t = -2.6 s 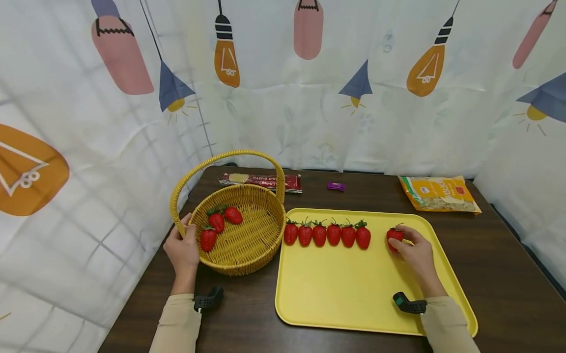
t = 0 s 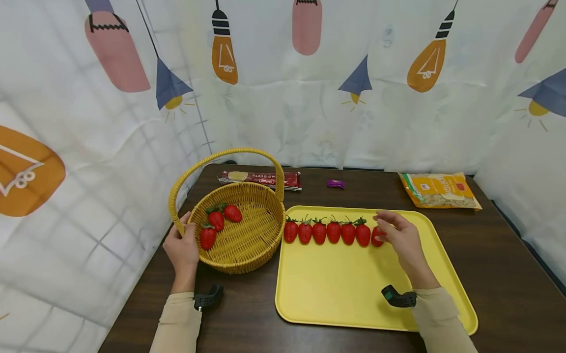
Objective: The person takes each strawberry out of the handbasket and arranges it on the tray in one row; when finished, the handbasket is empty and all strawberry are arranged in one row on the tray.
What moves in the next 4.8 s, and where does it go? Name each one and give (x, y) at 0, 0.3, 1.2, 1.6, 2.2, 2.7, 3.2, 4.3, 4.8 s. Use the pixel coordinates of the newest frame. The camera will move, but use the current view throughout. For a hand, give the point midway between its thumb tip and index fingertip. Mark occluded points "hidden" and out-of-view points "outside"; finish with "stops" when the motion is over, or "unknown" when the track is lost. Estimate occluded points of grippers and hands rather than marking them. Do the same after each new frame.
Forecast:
red strawberry: (208, 238) (208, 238) (208, 238) (208, 238) (208, 238) (207, 239) (208, 248) (239, 240) (259, 223)
right hand: (370, 218) (322, 222) (221, 227) (204, 226) (202, 230) (197, 240) (195, 249) (218, 238) (242, 222)

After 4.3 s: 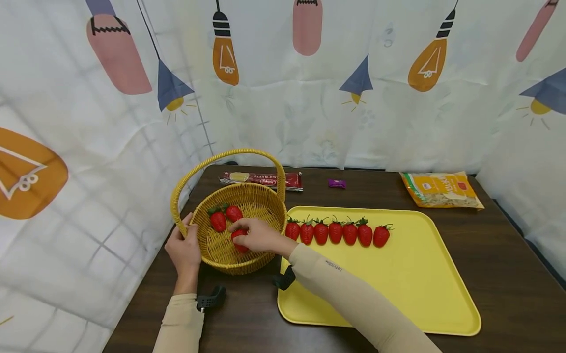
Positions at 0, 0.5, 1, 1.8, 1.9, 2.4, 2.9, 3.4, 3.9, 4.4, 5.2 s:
red strawberry: (241, 240) (260, 224) (308, 220) (377, 225) (385, 225) (407, 231) (407, 238) (402, 239) (400, 238) (396, 236) (395, 236)
right hand: (220, 239) (244, 222) (293, 218) (369, 219) (377, 217) (400, 223) (404, 229) (400, 232) stops

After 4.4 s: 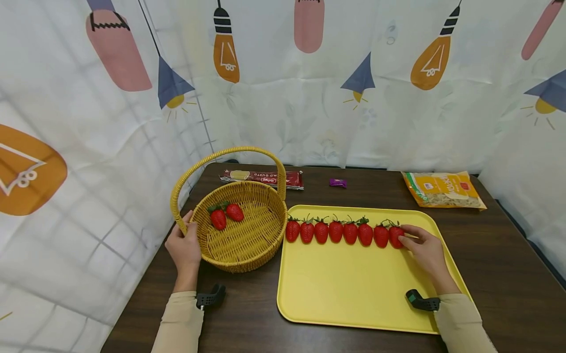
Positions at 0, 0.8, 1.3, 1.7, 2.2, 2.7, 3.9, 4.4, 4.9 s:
right hand: (396, 232) (399, 231) (399, 223) (338, 211) (271, 208) (240, 209) (216, 203) (218, 204) (220, 215)

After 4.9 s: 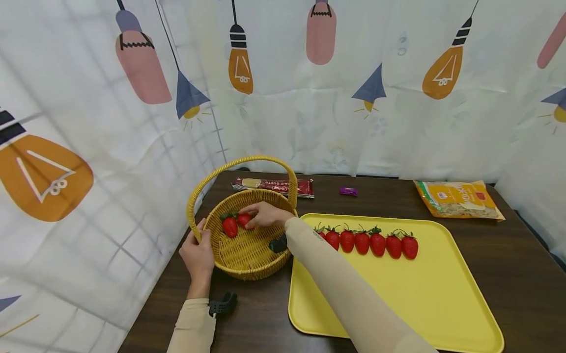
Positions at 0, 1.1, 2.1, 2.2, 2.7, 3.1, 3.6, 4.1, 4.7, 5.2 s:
red strawberry: (245, 220) (248, 232) (272, 229) (278, 230) (323, 238) (361, 241) (396, 240) (420, 238) (435, 246) (430, 247)
right hand: (232, 222) (232, 235) (259, 227) (265, 228) (314, 235) (352, 239) (391, 235) (415, 235) (429, 241) (427, 242)

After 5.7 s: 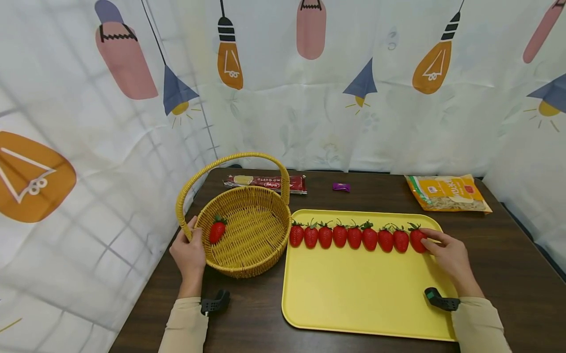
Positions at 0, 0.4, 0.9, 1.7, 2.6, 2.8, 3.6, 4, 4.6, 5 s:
red strawberry: (217, 231) (217, 231) (217, 231) (217, 231) (217, 231) (217, 231) (217, 231) (217, 232) (215, 236) (216, 252)
right hand: (417, 236) (415, 236) (423, 230) (316, 216) (230, 223) (221, 223) (211, 223) (210, 225) (204, 233) (202, 252)

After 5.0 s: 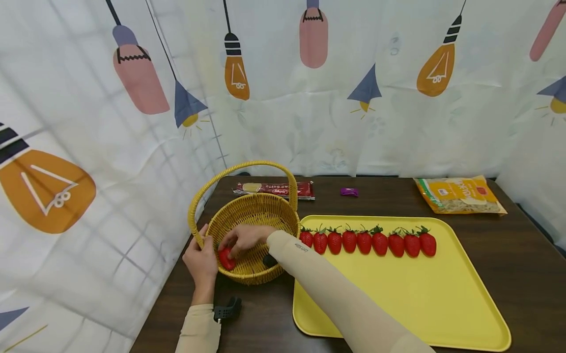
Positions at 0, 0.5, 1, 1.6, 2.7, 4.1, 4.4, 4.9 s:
red strawberry: (226, 258) (233, 265) (238, 239) (257, 232) (365, 231) (454, 241) (449, 243) (445, 243)
right hand: (213, 258) (214, 266) (220, 240) (242, 233) (356, 228) (449, 233) (445, 237) (443, 237)

